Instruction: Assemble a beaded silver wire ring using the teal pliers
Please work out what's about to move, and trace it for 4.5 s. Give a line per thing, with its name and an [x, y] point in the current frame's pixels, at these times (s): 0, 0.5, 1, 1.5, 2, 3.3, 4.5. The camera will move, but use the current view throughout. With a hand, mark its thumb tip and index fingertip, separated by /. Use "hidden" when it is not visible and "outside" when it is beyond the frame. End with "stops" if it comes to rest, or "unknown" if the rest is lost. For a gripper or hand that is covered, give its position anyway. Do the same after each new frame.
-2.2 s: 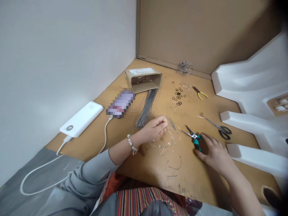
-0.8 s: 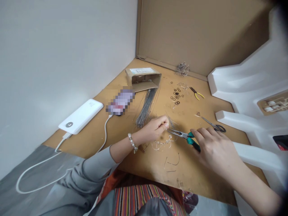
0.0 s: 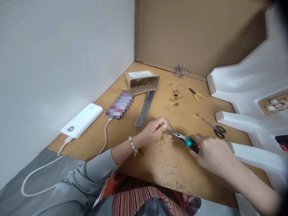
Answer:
teal-handled needle-nose pliers: [187, 141] [185, 136] [187, 142] [191, 147] [194, 148] [192, 151] [183, 130]
beaded silver wire ring: [163, 139] [163, 134] [162, 139] [163, 144] [161, 144] [161, 147] [166, 140]
left hand: [166, 125]/[165, 130] [164, 122]/[164, 127] [166, 123]/[165, 129] [168, 126]/[166, 132] [166, 125]/[164, 129] [169, 130]/[166, 134] [169, 134]/[168, 131]
right hand: [194, 146]/[194, 145] [190, 143]/[191, 139] [193, 146]/[192, 141] [198, 152]/[195, 144] [201, 153]/[192, 143] [200, 159]/[191, 155] [175, 134]/[177, 132]

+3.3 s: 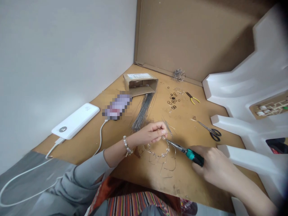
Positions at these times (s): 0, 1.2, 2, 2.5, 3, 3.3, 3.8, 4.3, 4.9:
teal-handled needle-nose pliers: [189, 154] [181, 132] [178, 135] [179, 136] [178, 134] [191, 137] [186, 149] [185, 150] [179, 146]
beaded silver wire ring: [158, 148] [164, 142] [162, 147] [164, 149] [164, 151] [164, 151] [162, 147] [162, 144] [165, 140]
left hand: [167, 131]/[164, 136] [167, 135]/[166, 132] [166, 133]/[163, 139] [166, 136]/[164, 142] [167, 138]/[163, 144] [167, 137]/[164, 143] [164, 133]/[160, 140] [164, 130]/[160, 138] [165, 125]/[165, 130]
right hand: [197, 161]/[189, 157] [173, 136]/[174, 133] [171, 139]/[172, 134] [170, 137]/[172, 133] [169, 138]/[170, 134] [184, 139]/[183, 135] [193, 150]/[187, 146] [190, 152]/[185, 146] [178, 152]/[173, 146]

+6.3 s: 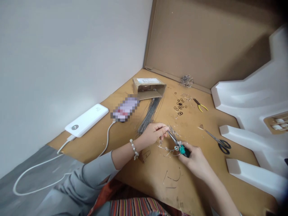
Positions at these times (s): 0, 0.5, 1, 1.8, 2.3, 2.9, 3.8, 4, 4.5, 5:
teal-handled needle-nose pliers: [181, 148] [181, 150] [181, 151] [193, 151] [184, 142] [180, 144] [184, 144] [189, 141] [196, 141] [199, 140]
beaded silver wire ring: [169, 142] [168, 143] [169, 145] [166, 143] [165, 150] [164, 150] [166, 151] [166, 149] [167, 139] [161, 141]
left hand: [169, 128]/[167, 135] [169, 130]/[166, 138] [170, 132]/[166, 140] [168, 131]/[163, 138] [172, 141]/[168, 145] [172, 142]/[171, 144] [169, 143]/[171, 144] [173, 141]/[170, 143] [170, 129]/[170, 133] [167, 131]/[165, 137]
right hand: [180, 153]/[175, 149] [179, 155]/[175, 151] [181, 157]/[177, 157] [197, 155]/[188, 143] [175, 144]/[176, 141] [175, 146]/[174, 142] [177, 145]/[177, 142] [181, 142]/[182, 138] [195, 144]/[194, 140] [195, 138]/[198, 134]

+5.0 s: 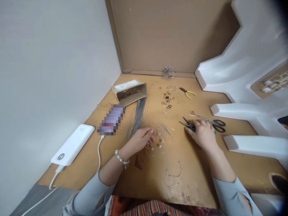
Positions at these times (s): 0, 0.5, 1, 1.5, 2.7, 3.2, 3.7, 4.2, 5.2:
teal-handled needle-nose pliers: [192, 127] [194, 128] [194, 128] [194, 128] [194, 128] [194, 128] [194, 128] [193, 130] [193, 134]
beaded silver wire ring: [154, 140] [160, 146] [161, 148] [161, 148] [160, 148] [160, 148] [160, 148] [158, 148] [157, 148]
short silver wire piece: hidden hidden [163, 126] [163, 130] [164, 138] [163, 136] [164, 138] hidden hidden
left hand: [156, 130]/[156, 136] [159, 138]/[154, 140] [156, 132]/[160, 127] [161, 136]/[160, 138] [164, 137]/[162, 138] [163, 134]/[160, 137] [165, 136]/[163, 137] [161, 135]/[158, 136] [160, 136]/[156, 136]
right hand: [188, 127]/[191, 122] [171, 126]/[170, 127] [170, 127]/[167, 128] [167, 135]/[167, 138] [164, 141]/[166, 141] [163, 141]/[166, 141] [162, 140]/[165, 140] [198, 140]/[198, 123] [194, 131]/[190, 125]

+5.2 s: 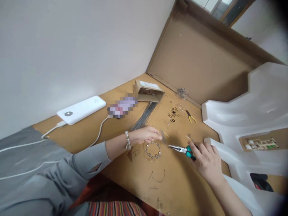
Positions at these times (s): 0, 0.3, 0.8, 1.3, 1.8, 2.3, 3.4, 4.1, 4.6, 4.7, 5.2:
teal-handled needle-nose pliers: [188, 152] [182, 148] [181, 146] [181, 146] [180, 149] [184, 152] [182, 152] [177, 148] [178, 151] [179, 152] [186, 152]
left hand: [164, 140]/[159, 139] [163, 141]/[159, 140] [163, 140]/[158, 140] [164, 141]/[159, 141] [163, 142]/[161, 144] [161, 143]/[158, 144] [165, 138]/[158, 141] [164, 138]/[156, 141] [163, 139]/[157, 142] [164, 141]/[157, 144] [163, 131]/[157, 135]
right hand: [190, 150]/[189, 143] [185, 146]/[182, 140] [185, 144]/[181, 139] [185, 144]/[181, 139] [188, 153]/[187, 154] [192, 156]/[187, 153] [188, 150]/[183, 142] [186, 147]/[178, 140] [184, 155]/[183, 157] [185, 157]/[184, 160] [184, 153]/[187, 153]

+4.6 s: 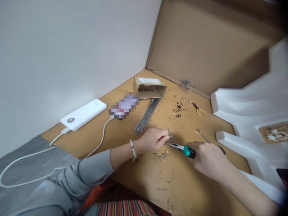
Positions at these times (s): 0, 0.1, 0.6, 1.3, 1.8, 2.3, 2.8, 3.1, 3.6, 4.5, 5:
teal-handled needle-nose pliers: [185, 150] [186, 151] [195, 149] [198, 147] stops
beaded silver wire ring: [160, 151] [160, 151] [159, 149] [161, 150] [161, 150] [159, 150] [160, 146] [162, 146] [164, 148] [166, 150] [164, 152]
short silver wire piece: hidden hidden hidden [172, 139] [176, 142] [175, 145] [174, 145] [173, 143] [174, 143] [175, 142] [171, 143]
left hand: [168, 138]/[162, 142] [169, 139]/[162, 143] [167, 130]/[160, 133] [169, 140]/[164, 143] [165, 142]/[169, 137] [164, 143]/[165, 145] [168, 136]/[165, 141] [166, 134]/[165, 140] [169, 134]/[165, 138] [171, 136]/[166, 140] [169, 137]/[165, 141]
right hand: [193, 153]/[192, 156] [194, 156]/[194, 159] [193, 150]/[197, 150] [175, 141]/[171, 139] [180, 143]/[178, 143] [179, 145]/[177, 148] [179, 146]/[176, 148] [179, 143]/[176, 145] [179, 144]/[175, 146] [181, 144]/[178, 146] [174, 147]/[169, 144]

